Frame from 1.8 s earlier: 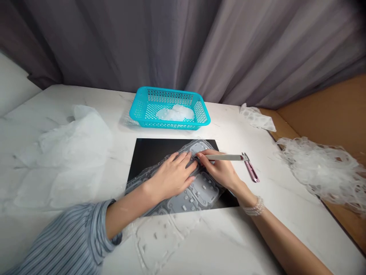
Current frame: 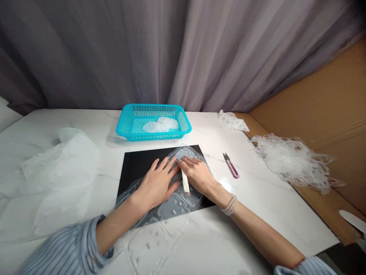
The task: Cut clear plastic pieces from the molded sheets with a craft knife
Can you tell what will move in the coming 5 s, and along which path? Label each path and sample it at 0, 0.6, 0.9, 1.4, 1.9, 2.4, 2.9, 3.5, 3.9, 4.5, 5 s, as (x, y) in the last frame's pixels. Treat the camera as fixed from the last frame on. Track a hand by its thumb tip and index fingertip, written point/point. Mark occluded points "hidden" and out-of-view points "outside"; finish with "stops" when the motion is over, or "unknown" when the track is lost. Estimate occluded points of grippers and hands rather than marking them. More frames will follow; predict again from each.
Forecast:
craft knife: (185, 181) (263, 143) (259, 166) (207, 182) (217, 165) (225, 161) (227, 159) (228, 159) (226, 160) (225, 157) (237, 142)
clear plastic piece: (182, 154) (212, 144) (183, 177) (183, 175) (174, 164) (177, 165) (180, 158) (175, 167) (175, 168) (176, 166) (161, 120)
left hand: (178, 180)/(180, 165) (182, 171)/(184, 164) (185, 157)/(195, 166) (190, 166)/(189, 167) (170, 153)/(177, 149) (170, 155)/(179, 149) (166, 150)/(175, 151) (169, 158)/(180, 151) (167, 157)/(179, 150) (169, 156)/(179, 153) (165, 120)/(167, 106)
right hand: (182, 166)/(177, 165) (233, 138)/(226, 139) (208, 150)/(198, 155) (196, 162)/(204, 165) (192, 153)/(206, 155) (189, 155)/(207, 157) (192, 152)/(209, 156) (192, 155)/(208, 156) (190, 160)/(208, 157) (190, 156)/(207, 157) (219, 127)/(203, 134)

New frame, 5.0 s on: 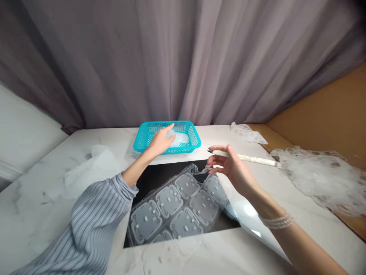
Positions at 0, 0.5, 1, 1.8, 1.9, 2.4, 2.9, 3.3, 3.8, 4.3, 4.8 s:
craft knife: (247, 158) (238, 166) (248, 198) (249, 221) (250, 226) (238, 224) (237, 226) (267, 183) (316, 184) (252, 160) (250, 159)
clear molded plastic sheet: (173, 218) (182, 210) (182, 215) (172, 218) stops
clear plastic piece: (216, 189) (216, 189) (216, 189) (216, 189) (216, 189) (216, 189) (216, 189) (226, 181) (253, 175) (207, 172) (203, 170)
left hand: (176, 136)/(178, 123) (203, 174)/(206, 169) (204, 181)/(213, 174) (202, 208)/(211, 198) (201, 208)/(211, 198) (202, 210)/(211, 196) (203, 211)/(210, 196) (199, 211)/(211, 196) (206, 199)/(212, 199) (193, 176)/(202, 170) (188, 172)/(196, 163)
right hand: (227, 143)/(212, 149) (221, 156)/(221, 163) (220, 189)/(218, 191) (220, 201)/(218, 206) (221, 203)/(219, 206) (218, 203)/(210, 200) (218, 204)/(209, 199) (243, 177)/(237, 175) (284, 172)/(279, 166) (229, 156)/(220, 153) (227, 158)/(220, 153)

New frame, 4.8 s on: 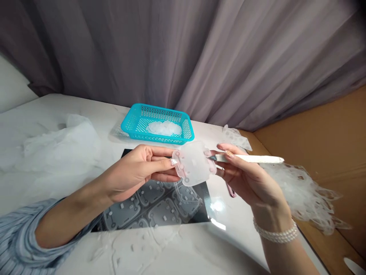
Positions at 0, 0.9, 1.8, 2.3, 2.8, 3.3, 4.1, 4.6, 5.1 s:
craft knife: (247, 158) (277, 225) (205, 203) (159, 161) (159, 197) (158, 245) (240, 178) (190, 185) (183, 186)
clear plastic piece: (193, 163) (183, 164) (172, 135) (157, 114) stops
left hand: (181, 161)/(190, 153) (171, 151)/(174, 151) (157, 134)/(158, 110) (101, 97)/(100, 85) unknown
right hand: (224, 154)/(217, 148) (210, 188)/(195, 189) (184, 160)/(169, 152) (138, 142)/(137, 137) unknown

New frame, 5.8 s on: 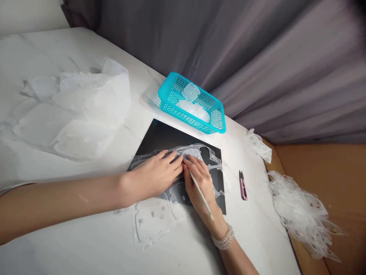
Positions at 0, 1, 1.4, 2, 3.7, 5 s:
craft knife: (198, 189) (284, 181) (312, 229) (215, 215) hidden (274, 190)
clear molded plastic sheet: (170, 188) (170, 188) (167, 185) (165, 184) hidden (210, 160)
clear plastic piece: (193, 154) (230, 164) (180, 194) (181, 179) (190, 171) (197, 197)
left hand: (173, 177)/(180, 167) (188, 173)/(193, 169) (195, 183)/(200, 176) (193, 182)/(194, 169) (219, 170)/(217, 157) (220, 178)/(222, 176)
right hand: (187, 166)/(179, 160) (259, 165)/(253, 162) (241, 174)/(223, 180) (201, 182)/(208, 194) unknown

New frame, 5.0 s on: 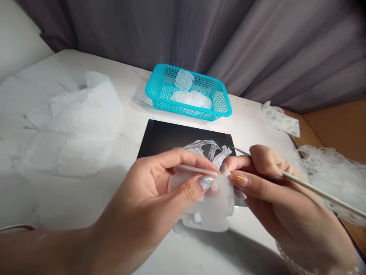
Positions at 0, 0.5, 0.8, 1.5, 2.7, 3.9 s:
craft knife: (300, 182) (301, 183) (300, 184) (305, 187) (333, 209) (321, 199)
clear plastic piece: (201, 199) (202, 199) (203, 199) (200, 187) (210, 189) (222, 226)
left hand: (216, 178)/(218, 175) (215, 176)/(212, 173) (215, 181)/(211, 177) (210, 174)/(215, 177) (208, 161)/(217, 160) (219, 176)/(223, 183)
right hand: (232, 172)/(276, 183) (234, 175)/(276, 183) (232, 178)/(275, 185) (230, 178)/(275, 188) (233, 165)/(280, 186) (237, 181)/(290, 196)

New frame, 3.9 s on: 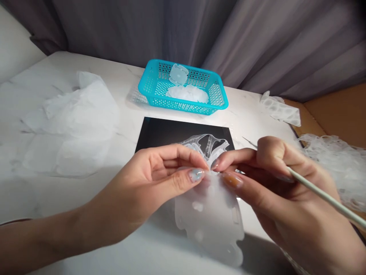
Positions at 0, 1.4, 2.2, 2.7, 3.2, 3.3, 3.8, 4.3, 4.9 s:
craft knife: (306, 183) (293, 150) (264, 169) (235, 89) (241, 153) (244, 148) (262, 144) (258, 130) (247, 173)
clear molded plastic sheet: (201, 150) (201, 150) (201, 150) (201, 150) (177, 195) (178, 191) (160, 173) (168, 169) (164, 189)
clear plastic piece: (209, 215) (205, 164) (194, 147) (213, 90) (195, 90) (195, 90) hidden hidden hidden
left hand: (207, 168)/(211, 174) (197, 157)/(203, 147) (185, 151)/(193, 150) (169, 147)/(176, 136) (166, 151)/(166, 156) (163, 147)/(163, 152) (197, 183)/(203, 159) (191, 199)/(191, 189) (189, 146)/(192, 150)
right hand: (224, 171)/(278, 184) (213, 145)/(243, 149) (210, 147)/(236, 149) (228, 86)/(237, 89) (222, 145)/(236, 145) (225, 136)/(240, 137) (236, 136)/(220, 139) (229, 121)/(232, 131) (213, 157)/(230, 160)

